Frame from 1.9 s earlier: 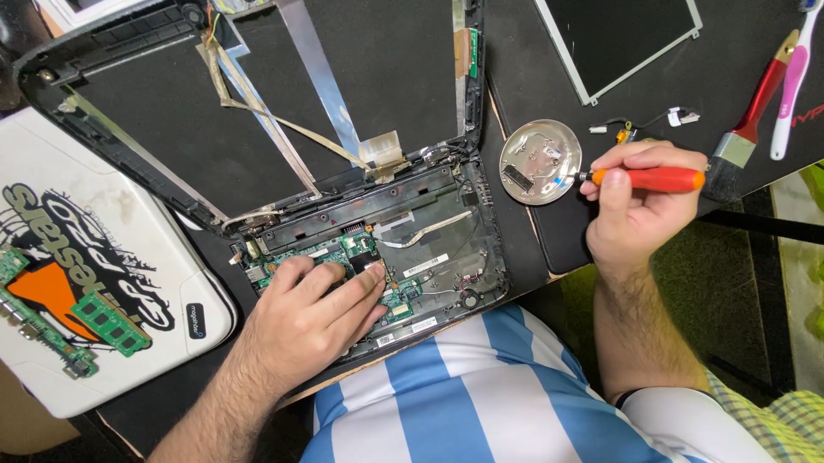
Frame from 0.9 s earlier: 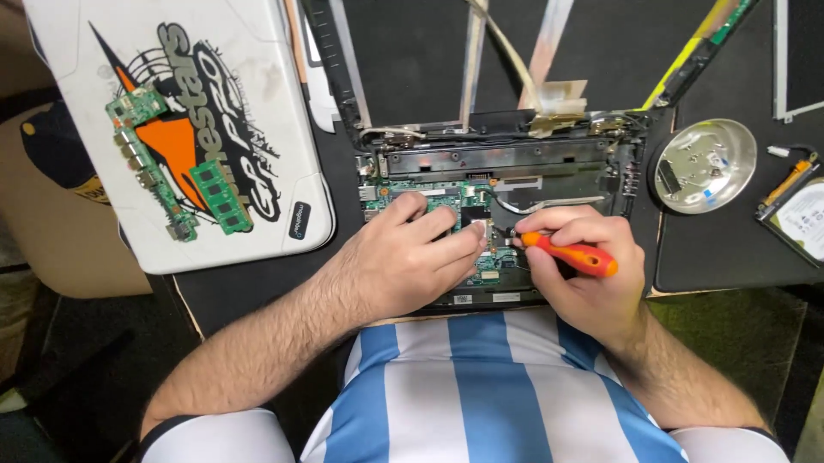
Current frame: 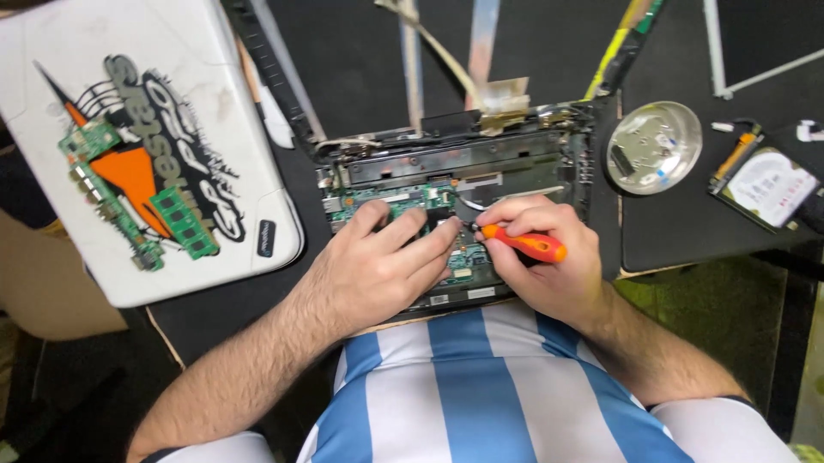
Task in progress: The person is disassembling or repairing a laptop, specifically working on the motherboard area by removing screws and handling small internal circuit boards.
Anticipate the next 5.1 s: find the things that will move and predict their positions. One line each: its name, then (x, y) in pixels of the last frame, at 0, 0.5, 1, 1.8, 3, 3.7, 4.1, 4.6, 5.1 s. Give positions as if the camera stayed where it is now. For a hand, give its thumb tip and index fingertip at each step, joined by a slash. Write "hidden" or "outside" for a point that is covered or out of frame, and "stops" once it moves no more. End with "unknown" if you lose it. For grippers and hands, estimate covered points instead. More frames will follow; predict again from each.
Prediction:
red and orange screwdriver: (519, 240) (531, 248) (761, 213) (741, 205) (798, 200) (670, 223) (520, 235) (517, 235) (512, 237)
left hand: (454, 260)/(441, 252) (463, 259)/(448, 252) (461, 260)/(456, 238) (461, 261)/(457, 234) (463, 259)/(450, 247) (460, 258)/(442, 249) (457, 265)/(439, 252) (457, 265)/(441, 252) (458, 265)/(445, 249)
right hand: (488, 235)/(503, 239) (495, 236)/(521, 238) (737, 192)/(784, 201) (714, 183)/(754, 190) (760, 184)/(769, 174) (597, 211)/(671, 203) (483, 232)/(517, 217) (482, 234)/(516, 222) (477, 230)/(510, 224)

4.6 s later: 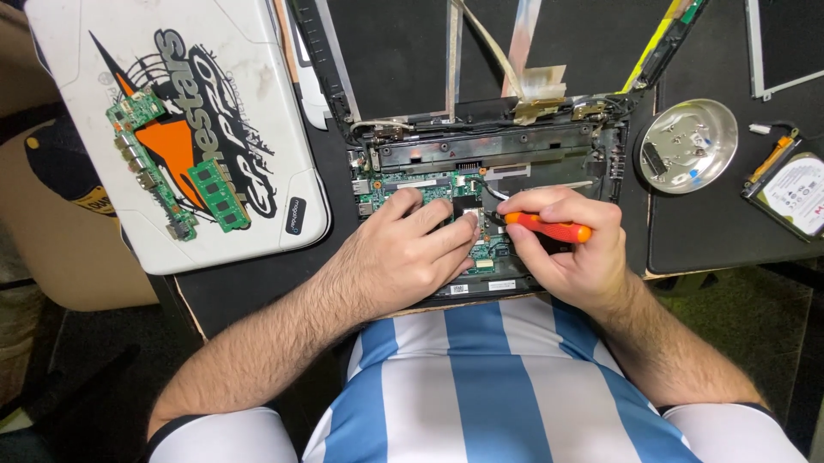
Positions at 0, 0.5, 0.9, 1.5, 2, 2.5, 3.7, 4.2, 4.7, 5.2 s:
red and orange screwdriver: (542, 226) (537, 227) hidden hidden hidden hidden hidden hidden (618, 263) (682, 280)
left hand: (480, 254)/(463, 240) (481, 253)/(468, 237) (477, 252)/(467, 237) (480, 251)/(459, 244) (479, 252)/(470, 235) (480, 252)/(470, 237) (478, 245)/(462, 242) (486, 252)/(472, 237) (489, 260)/(471, 226) (472, 233)/(445, 244)
right hand: (506, 225)/(542, 213) (502, 220)/(537, 214) (493, 237)/(493, 230) (509, 215)/(508, 236) (514, 235)/(515, 245) (512, 240)/(517, 243) (507, 229)/(504, 251) (517, 234)/(510, 250) (592, 255)/(602, 251) (685, 280)/(660, 281)

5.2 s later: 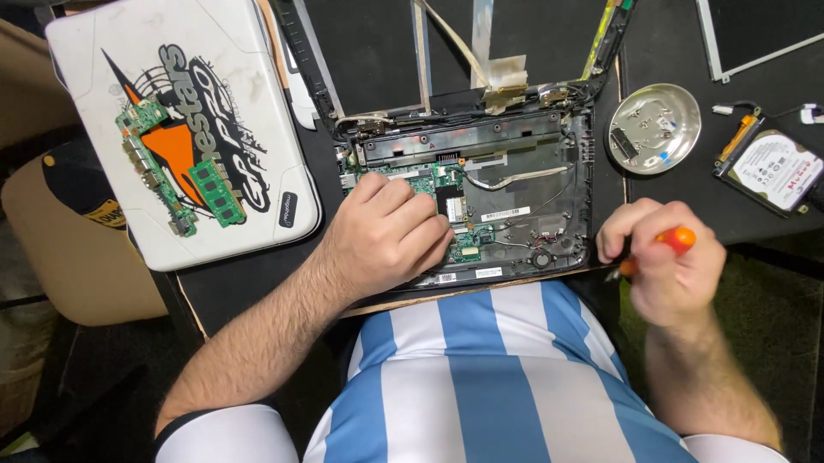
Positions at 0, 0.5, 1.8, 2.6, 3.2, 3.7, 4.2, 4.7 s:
red and orange screwdriver: (654, 251) (497, 240) (494, 192) (495, 196) stops
left hand: (454, 217)/(429, 228) (459, 229)/(419, 237) (466, 235)/(443, 213) (472, 243)/(454, 201) (467, 241)/(453, 211) stops
right hand: (654, 247)/(636, 255) (493, 235)/(481, 222) (490, 194)/(486, 189) stops

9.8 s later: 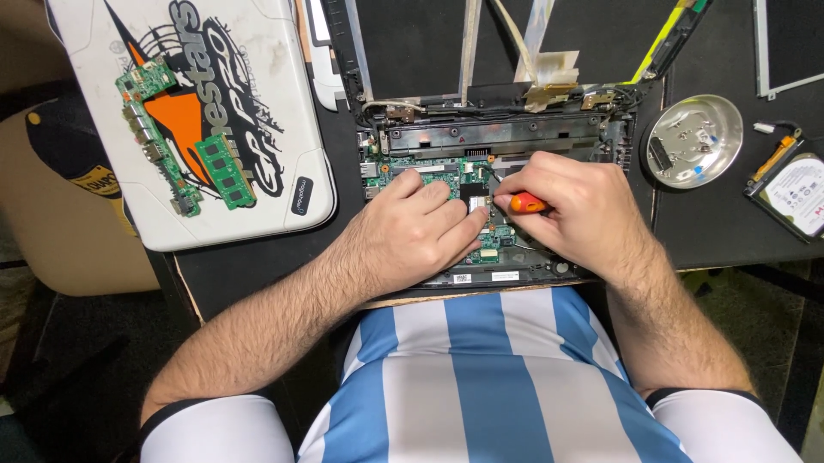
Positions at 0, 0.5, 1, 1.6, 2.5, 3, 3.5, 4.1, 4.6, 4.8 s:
red and orange screwdriver: (524, 203) (522, 204) (525, 202) (525, 202) (530, 198) (663, 237) (662, 209) (672, 208) stops
left hand: (486, 234)/(482, 213) (487, 235)/(487, 207) (490, 240)/(483, 209) (493, 241)/(489, 206) (494, 249)/(485, 213) (481, 213)/(455, 227) (409, 268)/(394, 278) (420, 284)/(396, 290) (527, 289)/(526, 244) (541, 288)/(529, 241)
right hand: (503, 197)/(505, 194) (503, 198)/(502, 194) (506, 201)/(508, 188) (504, 196)/(507, 188) (511, 196)/(510, 188) (643, 235)/(662, 191) (675, 216)/(677, 218) (607, 276)/(606, 280) (577, 281)/(579, 286) (575, 285)/(574, 289)

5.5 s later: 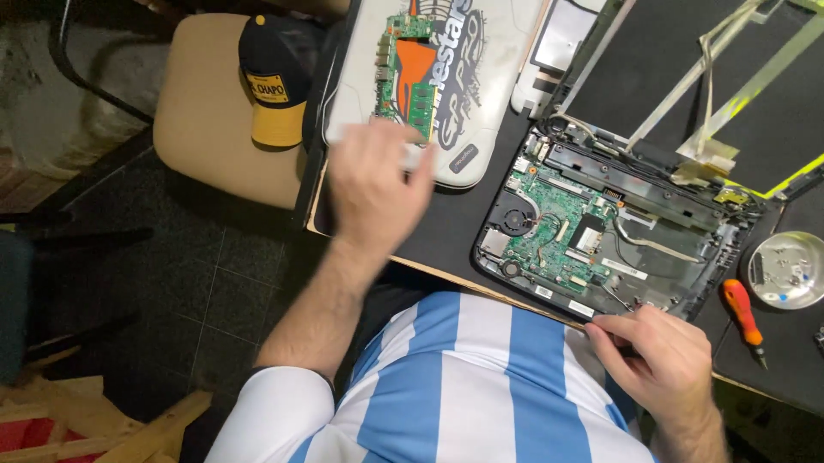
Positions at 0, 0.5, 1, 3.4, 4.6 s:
L-shaped green port circuit board: (390, 71) (374, 53) (517, 161) (672, 278) (673, 350)
short black cable with white connectors: outside outside outside outside (586, 250)
left hand: (433, 142)/(419, 141) (366, 87)/(349, 78) (474, 170)/(473, 148) (674, 317)/(668, 315) (634, 262)/(625, 240)
right hand: (591, 323)/(599, 326) (587, 329)/(592, 330) (630, 316)/(649, 297) outside (684, 318)/(677, 320)

